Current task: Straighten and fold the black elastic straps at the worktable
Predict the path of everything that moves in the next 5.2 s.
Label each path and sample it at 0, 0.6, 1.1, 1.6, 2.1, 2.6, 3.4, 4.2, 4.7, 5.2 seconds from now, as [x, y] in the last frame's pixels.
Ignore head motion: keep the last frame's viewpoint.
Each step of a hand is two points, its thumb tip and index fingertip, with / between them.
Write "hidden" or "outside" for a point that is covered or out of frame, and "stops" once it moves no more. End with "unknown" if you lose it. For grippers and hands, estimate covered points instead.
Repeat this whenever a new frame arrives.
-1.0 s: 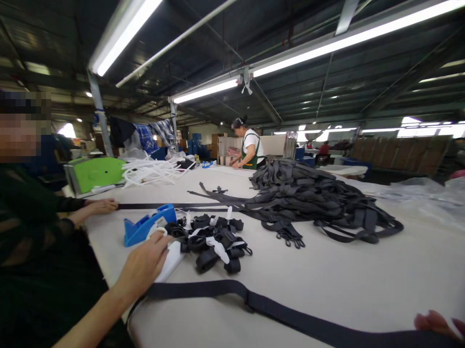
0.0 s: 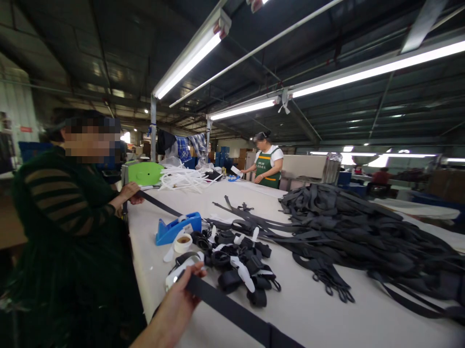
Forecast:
black strap with hooks: [243, 319] [164, 272] outside outside outside outside outside outside outside outside
left hand: [194, 266]/[200, 266] [131, 215]/[133, 214] [332, 298]/[339, 318] outside/[405, 344] outside [247, 322]/[246, 337] [255, 327]/[262, 330] outside [281, 345]/outside outside/[291, 347]

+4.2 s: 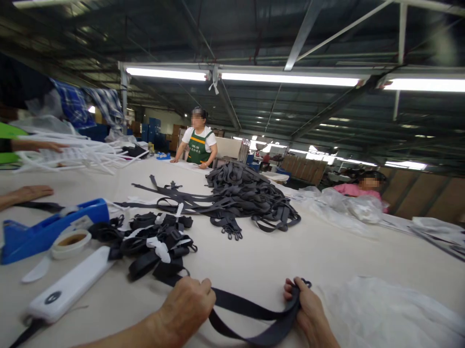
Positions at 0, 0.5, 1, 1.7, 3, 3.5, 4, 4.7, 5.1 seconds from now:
black strap with hooks: [243, 309] [233, 295] [238, 292] [238, 288] [231, 286] [229, 284] [234, 296] [252, 296] [252, 292]
left hand: [204, 300]/[205, 305] [189, 300]/[195, 308] [199, 297]/[198, 296] [200, 287]/[201, 290] [198, 284]/[198, 289] [195, 283]/[197, 287] [202, 296]/[205, 303] [229, 324]/[226, 323] [233, 332]/[239, 330]
right hand: [294, 277]/[294, 281] [292, 275]/[294, 264] [315, 302]/[287, 287] [300, 289]/[304, 292] [284, 298]/[271, 282] [283, 289]/[273, 288] [284, 295]/[271, 295] [282, 292]/[276, 294] [273, 290]/[266, 287]

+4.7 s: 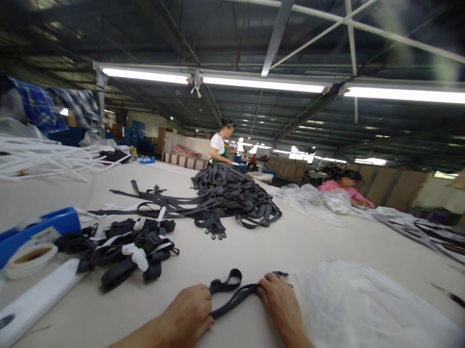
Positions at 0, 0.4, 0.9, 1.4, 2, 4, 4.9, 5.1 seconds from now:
black strap with hooks: [232, 294] [233, 290] [228, 292] [224, 298] [229, 299] [211, 295] [205, 294] [203, 295]
left hand: [209, 326]/[206, 325] [213, 332]/[219, 330] [226, 334]/[232, 330] [221, 341]/[215, 344] [213, 331]/[212, 331] unknown
right hand: [261, 286]/[257, 289] [252, 286]/[247, 284] [239, 283]/[240, 279] [240, 290]/[216, 272] [244, 281]/[237, 287] [218, 309]/[212, 309] [224, 306]/[218, 297] [222, 307]/[215, 301]

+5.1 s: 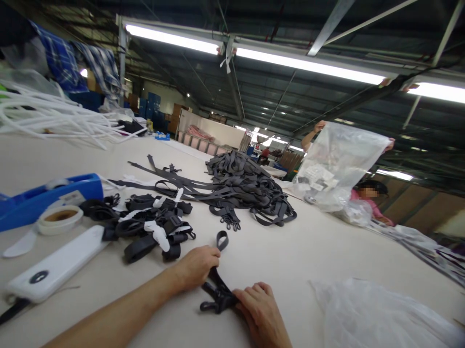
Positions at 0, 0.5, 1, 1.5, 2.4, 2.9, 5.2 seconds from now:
black strap with hooks: [220, 285] [224, 294] [226, 298] [222, 291] [229, 299] [235, 297] [233, 289]
left hand: [207, 266]/[213, 273] [214, 276]/[212, 279] [220, 287]/[219, 293] [222, 272]/[214, 282] [227, 305]/[246, 272] [226, 291]/[227, 295] [229, 291]/[241, 275]
right hand: [239, 301]/[233, 294] [247, 305]/[232, 291] [240, 302]/[230, 296] [237, 295]/[234, 292] [230, 296]/[231, 284] [239, 300]/[237, 301] unknown

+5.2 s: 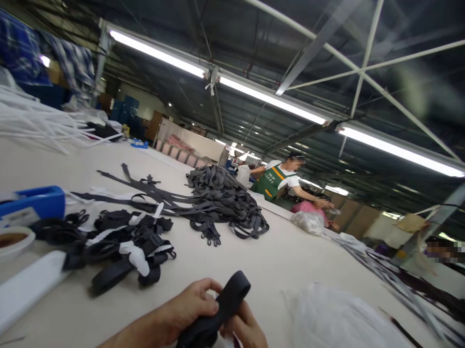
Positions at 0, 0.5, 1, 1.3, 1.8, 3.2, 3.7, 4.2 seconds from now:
black strap with hooks: [218, 312] [207, 300] [219, 312] [214, 313] [216, 325] [227, 343] [231, 325] [234, 339]
white fabric tie strip: hidden [214, 311] [219, 311] [218, 307] [221, 318] [226, 328] [231, 319] [227, 328]
left hand: [215, 315]/[225, 296] [205, 304]/[211, 302] [210, 317]/[211, 317] [209, 321]/[213, 315] [207, 328]/[218, 316] [211, 340]/[228, 332] [229, 342]/[232, 316] outside/[234, 325]

